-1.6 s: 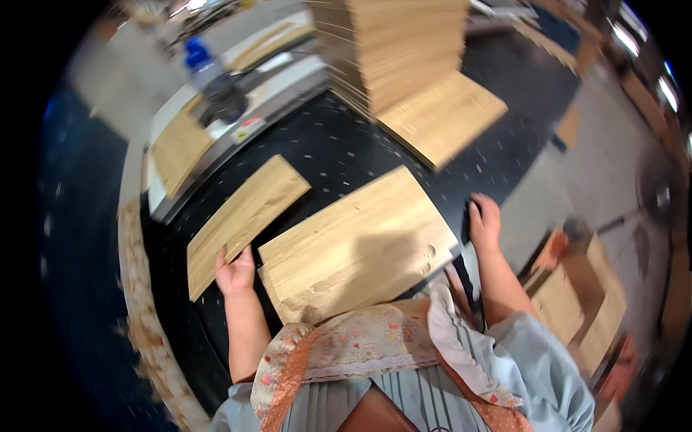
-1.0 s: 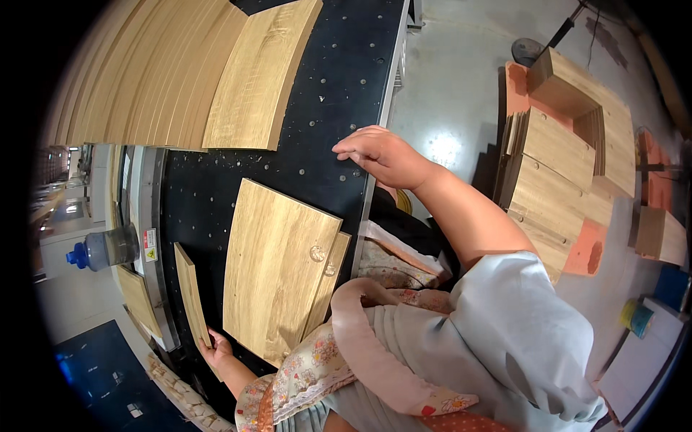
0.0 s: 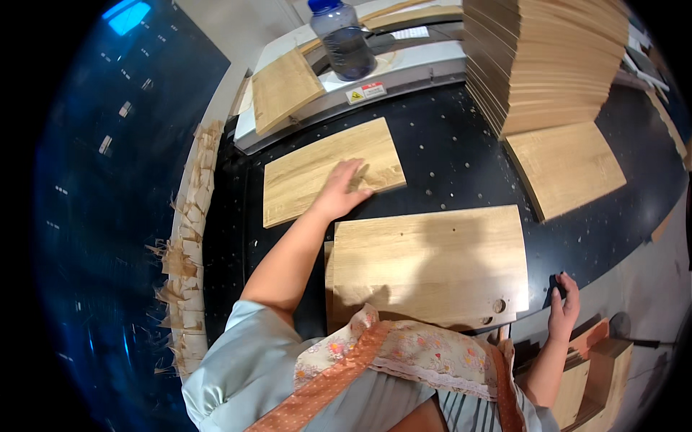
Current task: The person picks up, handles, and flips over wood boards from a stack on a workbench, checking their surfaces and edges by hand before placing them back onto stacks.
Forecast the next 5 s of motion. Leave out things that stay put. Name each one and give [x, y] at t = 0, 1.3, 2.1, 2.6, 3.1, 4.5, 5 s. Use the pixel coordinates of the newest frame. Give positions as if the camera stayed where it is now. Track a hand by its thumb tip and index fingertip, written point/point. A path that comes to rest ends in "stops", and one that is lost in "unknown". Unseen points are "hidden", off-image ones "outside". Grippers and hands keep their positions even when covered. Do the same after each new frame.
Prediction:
light oak wood board: [330, 171] [284, 162] [288, 158] hidden hidden hidden hidden
left hand: [368, 192]/[363, 164] [312, 176]/[303, 155] [306, 178]/[296, 163] stops

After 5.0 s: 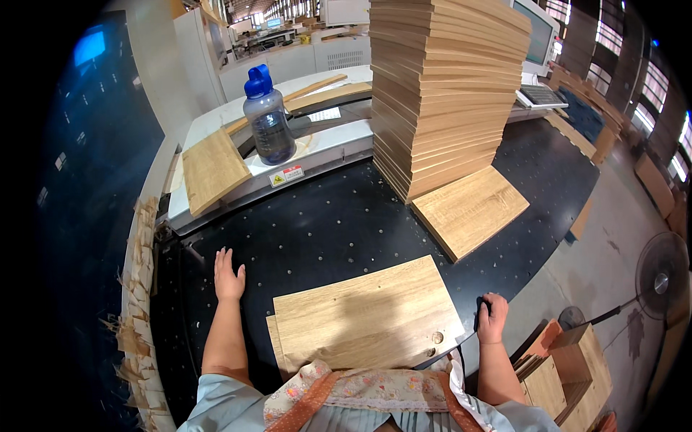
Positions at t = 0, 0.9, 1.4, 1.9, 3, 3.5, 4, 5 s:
left hand: [240, 268]/[229, 250] [240, 267]/[229, 250] [254, 277]/[241, 259] [256, 291]/[248, 275] [244, 376]/[238, 362] [254, 372]/[241, 356] [298, 339]/[287, 311] [275, 314]/[261, 290]
right hand: [484, 306]/[486, 299] [483, 305]/[485, 298] [482, 303]/[482, 297] [477, 303]/[479, 296] [467, 319]/[471, 307] [478, 313]/[477, 303] [462, 309]/[462, 293] [445, 330]/[446, 299]

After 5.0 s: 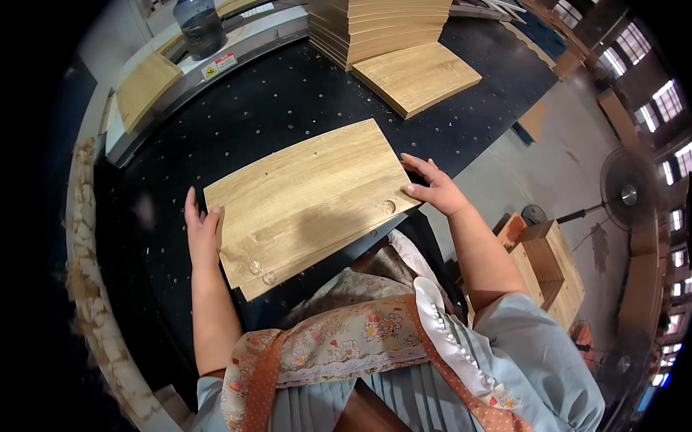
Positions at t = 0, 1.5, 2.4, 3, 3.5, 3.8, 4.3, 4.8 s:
plain oak wood board: [416, 77] [416, 77] [416, 77] [418, 76] [428, 78] [426, 89] [404, 108] [374, 151]
left hand: [216, 208]/[199, 187] [252, 299]/[238, 278] [252, 304]/[238, 285] [256, 304]/[240, 287] [251, 302]/[236, 285] [242, 300]/[229, 284] [282, 236]/[260, 199] [294, 261]/[278, 216]
right hand: [405, 191]/[401, 159] [408, 209]/[398, 171] [412, 155]/[415, 130] [408, 115]/[435, 99] [429, 111]/[436, 106] [446, 121]/[440, 117] [420, 204]/[401, 162] [431, 208]/[400, 165]

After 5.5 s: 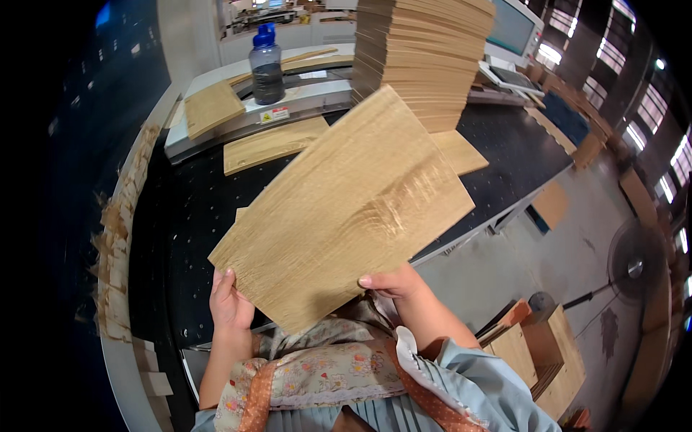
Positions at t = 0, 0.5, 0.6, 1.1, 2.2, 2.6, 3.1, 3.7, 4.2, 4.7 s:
light oak wood board: [272, 145] [272, 145] [272, 145] hidden [299, 142] [304, 146] [337, 193] [329, 246] stops
plain oak wood board: [346, 211] [327, 194] [331, 187] [296, 161] [193, 145] [191, 147] [191, 160] [226, 188] [200, 185] [211, 175]
left hand: [230, 269]/[230, 248] [192, 257]/[197, 237] [202, 254]/[184, 228] [246, 241]/[263, 208] [197, 207]/[192, 184] [197, 215]/[191, 191] [184, 213]/[175, 187] [222, 223]/[213, 210] [216, 195]/[217, 195] [234, 203]/[213, 188]
right hand: [366, 283]/[353, 241] [333, 259]/[318, 227] [327, 248]/[312, 222] [293, 208]/[288, 213] [322, 163]/[322, 150] [326, 170]/[325, 163] [369, 202]/[371, 195] [448, 223]/[448, 222] [448, 229]/[450, 226] [449, 232]/[451, 231]

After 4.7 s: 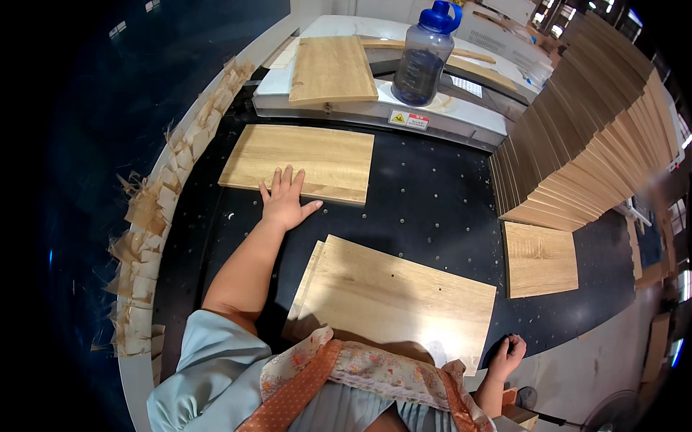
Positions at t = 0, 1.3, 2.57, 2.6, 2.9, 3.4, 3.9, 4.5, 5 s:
light oak wood board: [398, 302] [398, 302] [395, 301] [392, 302] [391, 301] [387, 313] [416, 321] [447, 346] [448, 297]
small stack of drilled wood boards: [306, 287] [306, 287] [389, 311] [388, 312] [386, 308] [379, 316] [412, 327] [443, 360] [448, 308]
right hand: [508, 340]/[510, 340] [511, 343]/[512, 342] [454, 360]/[476, 331] [452, 364]/[475, 331] [439, 376]/[474, 332] [442, 391]/[470, 352] [479, 315]/[490, 302] [487, 377]/[489, 363] [507, 362]/[542, 337]

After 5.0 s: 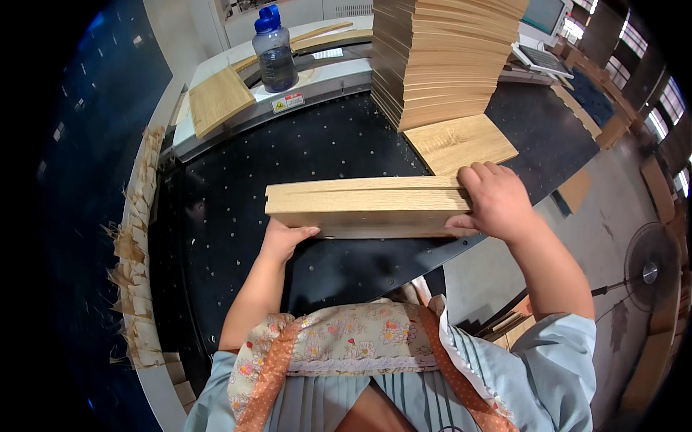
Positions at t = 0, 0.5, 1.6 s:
light oak wood board: [368, 202] [365, 206] [505, 367]
small stack of drilled wood boards: [368, 207] [366, 208] [503, 368]
left hand: [317, 230]/[308, 196] [313, 239]/[305, 212] [397, 275]/[430, 260]
right hand: [454, 227]/[469, 186] [385, 220]/[384, 179] [514, 387]/[515, 389]

